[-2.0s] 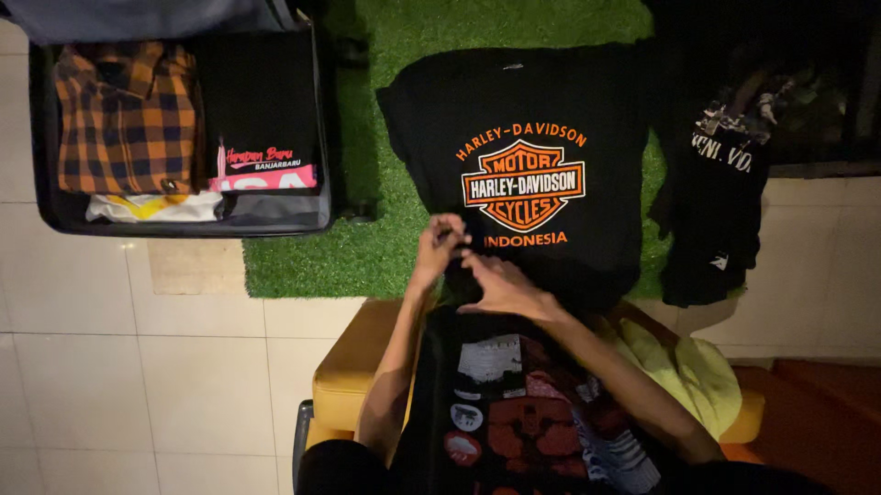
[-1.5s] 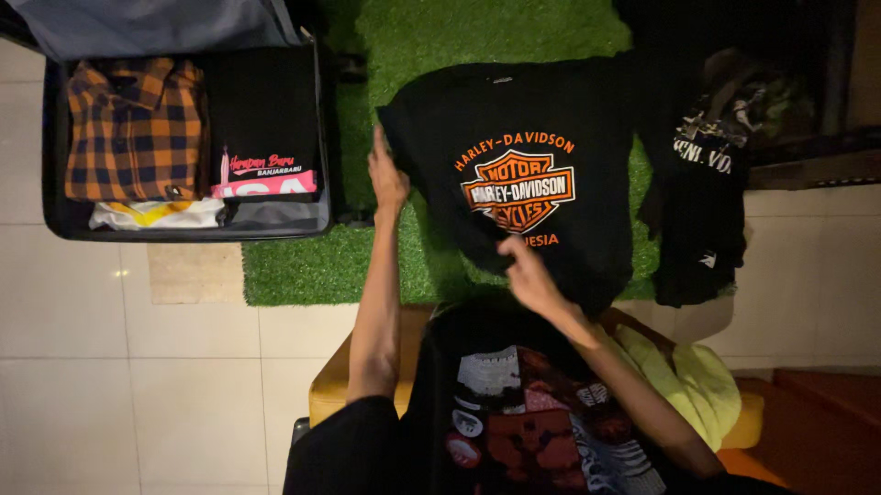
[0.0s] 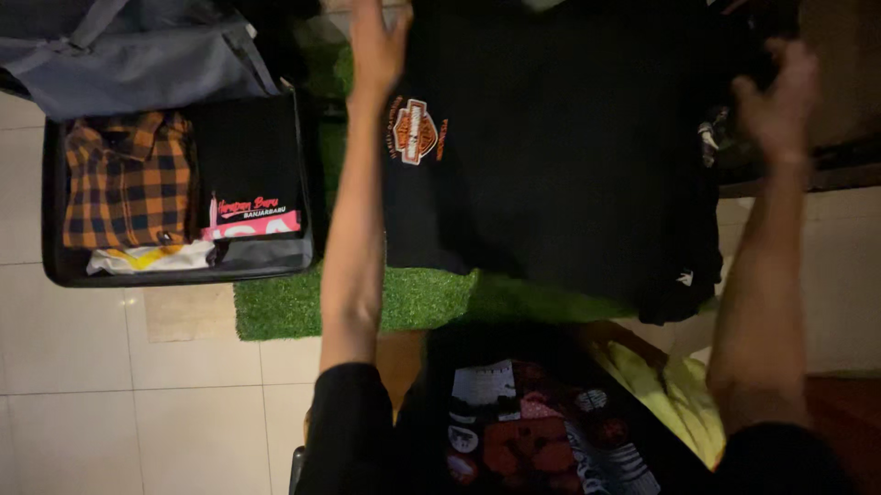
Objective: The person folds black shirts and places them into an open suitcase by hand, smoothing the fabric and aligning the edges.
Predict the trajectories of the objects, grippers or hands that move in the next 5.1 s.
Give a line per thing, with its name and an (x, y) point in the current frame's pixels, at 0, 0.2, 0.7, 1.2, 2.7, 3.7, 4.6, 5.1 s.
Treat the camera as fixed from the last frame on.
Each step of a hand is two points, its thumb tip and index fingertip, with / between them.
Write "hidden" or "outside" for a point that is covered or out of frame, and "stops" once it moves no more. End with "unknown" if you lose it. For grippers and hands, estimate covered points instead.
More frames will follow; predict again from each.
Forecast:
black Harley-Davidson T-shirt: (544, 138) (552, 144) (538, 141) (550, 138) (564, 170) (540, 175) (578, 161) (574, 160)
right hand: (749, 84)/(772, 60) (679, 189)/(698, 171) (640, 256)/(666, 257) (683, 258)/(690, 258) (703, 280)/(724, 273) (663, 143)/(672, 122) (744, 86)/(743, 76) (744, 82)/(748, 77)

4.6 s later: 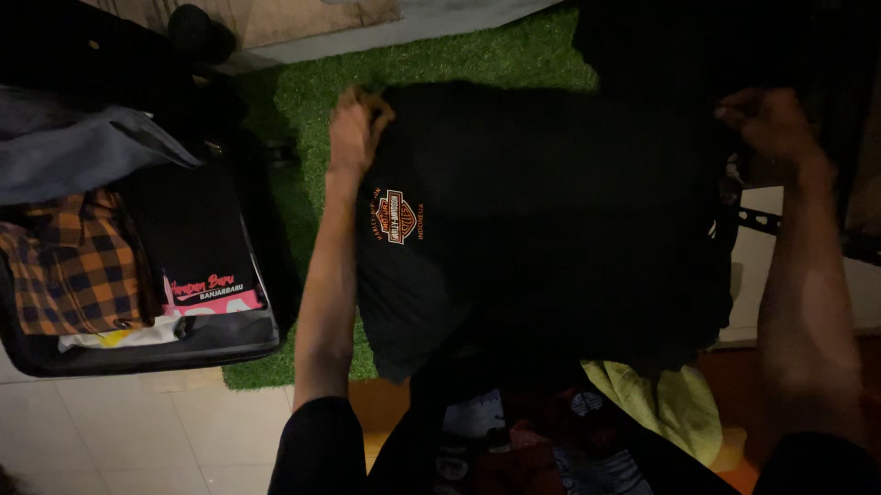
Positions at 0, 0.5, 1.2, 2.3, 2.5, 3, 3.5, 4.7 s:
black Harley-Davidson T-shirt: (540, 223) (536, 220) (511, 228) (539, 237) (550, 243) (533, 228) (520, 223) (503, 254)
left hand: (386, 117)/(383, 111) (403, 109)/(394, 67) (322, 148)/(314, 135) (422, 315)/(391, 290) (413, 325)/(381, 305) (409, 369)/(387, 367) (394, 360)/(389, 371) (359, 381)/(365, 370)
right hand: (725, 122)/(724, 109) (726, 114)/(731, 107) (644, 173)/(663, 140) (617, 315)/(648, 287) (643, 330)/(674, 309) (680, 314)/(695, 319) (684, 316)/(697, 320) (685, 359)/(686, 343)

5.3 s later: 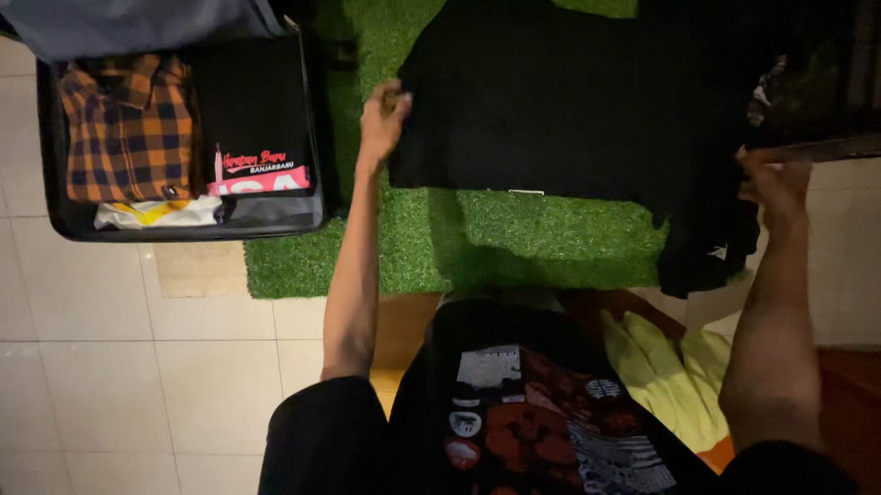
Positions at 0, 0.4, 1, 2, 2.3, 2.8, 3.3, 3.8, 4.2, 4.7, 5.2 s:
black Harley-Davidson T-shirt: (564, 104) (568, 113) (573, 120) (576, 156) (577, 150) (577, 153) (581, 150) (526, 160) (532, 154) (567, 153) (566, 152)
left hand: (409, 102)/(400, 91) (414, 196)/(395, 181) (385, 183)/(382, 179) (385, 235)/(380, 226) (427, 214)/(421, 197) (522, 198)/(522, 186) (525, 224)/(518, 189) (390, 193)/(390, 157) (397, 141)/(396, 125) (448, 113)/(443, 99) (432, 123)/(426, 101)
right hand: (744, 156)/(756, 160) (704, 204)/(728, 199) (697, 216)/(713, 209) (717, 265)/(722, 258) (755, 232)/(767, 222) (743, 197)/(743, 194) (671, 224)/(714, 195) (506, 217)/(516, 183) (441, 183)/(443, 175) (502, 159)/(507, 156) (510, 159)/(523, 148)

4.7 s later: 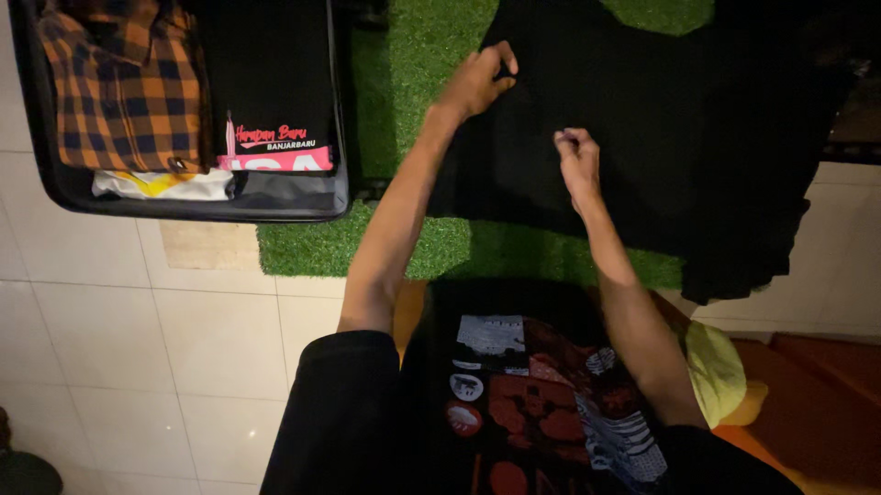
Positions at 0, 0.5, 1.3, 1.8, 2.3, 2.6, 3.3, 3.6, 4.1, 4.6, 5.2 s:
black Harley-Davidson T-shirt: (636, 138) (635, 137) (624, 131) (621, 129) (622, 140) (625, 140) (627, 124) (624, 129) (629, 125) (624, 122) (643, 127)
left hand: (512, 83)/(508, 67) (497, 94)/(493, 68) (413, 197)/(412, 178) (481, 120)/(477, 104) (502, 93)/(494, 75) (503, 89)/(499, 80) (480, 141)/(466, 131) (492, 127)/(477, 130) (475, 176)/(460, 173) (464, 134)/(462, 123) (448, 163)/(416, 150)
right hand: (558, 137)/(563, 135) (564, 138)/(579, 127) (591, 209)/(599, 184) (558, 142)/(570, 135) (564, 134)/(568, 130) (572, 132)/(570, 125) (552, 155)/(551, 162) (551, 160)/(552, 161) (552, 180)/(557, 170) (559, 155)/(567, 149) (631, 203)/(636, 192)

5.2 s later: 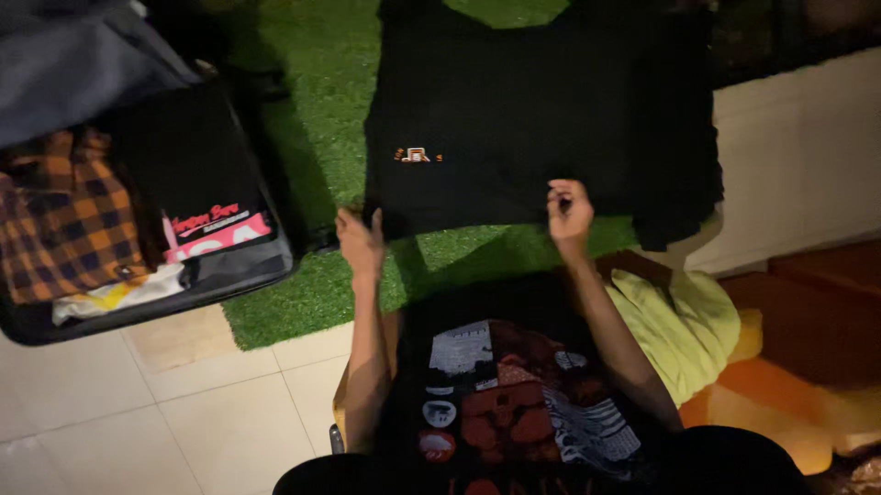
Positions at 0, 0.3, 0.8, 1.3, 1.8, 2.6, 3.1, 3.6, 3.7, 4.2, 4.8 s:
black Harley-Davidson T-shirt: (537, 124) (536, 116) (527, 120) (530, 123) (541, 116) (516, 129) (527, 130) (510, 133) (505, 130) (491, 130) (501, 126)
left hand: (378, 211)/(344, 208) (377, 215)/(363, 220) (380, 223)/(354, 222) (378, 226)/(354, 226) (377, 226)/(354, 227) (369, 235)/(363, 242) (380, 242)/(377, 247) (366, 246)/(363, 245) (367, 246)/(363, 247) (368, 251)/(356, 259) (318, 131)/(309, 129)
right hand: (553, 195)/(553, 183) (685, 188)/(687, 182) (687, 167)/(701, 169) (707, 176)/(714, 187) (709, 181)/(718, 181) (611, 115)/(614, 95) (410, 63)/(379, 35) (370, 40)/(365, 36) (367, 43)/(353, 31) (353, 52)/(328, 23) (509, 172)/(508, 151)

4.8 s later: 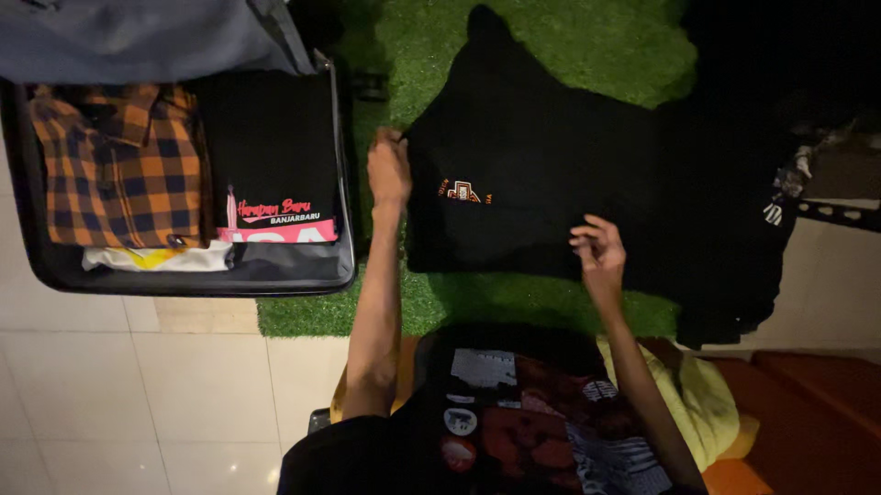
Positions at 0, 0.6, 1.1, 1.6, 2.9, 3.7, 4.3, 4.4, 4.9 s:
black Harley-Davidson T-shirt: (585, 190) (595, 190) (622, 195) (630, 194) (685, 210) (629, 227) (625, 231) (628, 229) (621, 227)
left hand: (406, 141)/(398, 137) (476, 174)/(472, 147) (622, 272)/(632, 259) (630, 274)/(635, 262) (572, 63)/(568, 55) (490, 229)/(488, 220) (479, 233)/(474, 218) (468, 230)/(464, 217) (482, 238)/(470, 216)
right hand: (581, 237)/(586, 217) (707, 243)/(713, 233) (799, 150)/(815, 138) (824, 142)/(832, 136) (873, 178)/outside (766, 254)/(781, 241) (723, 225)/(729, 214) (671, 238)/(671, 226) (533, 235)/(541, 232)

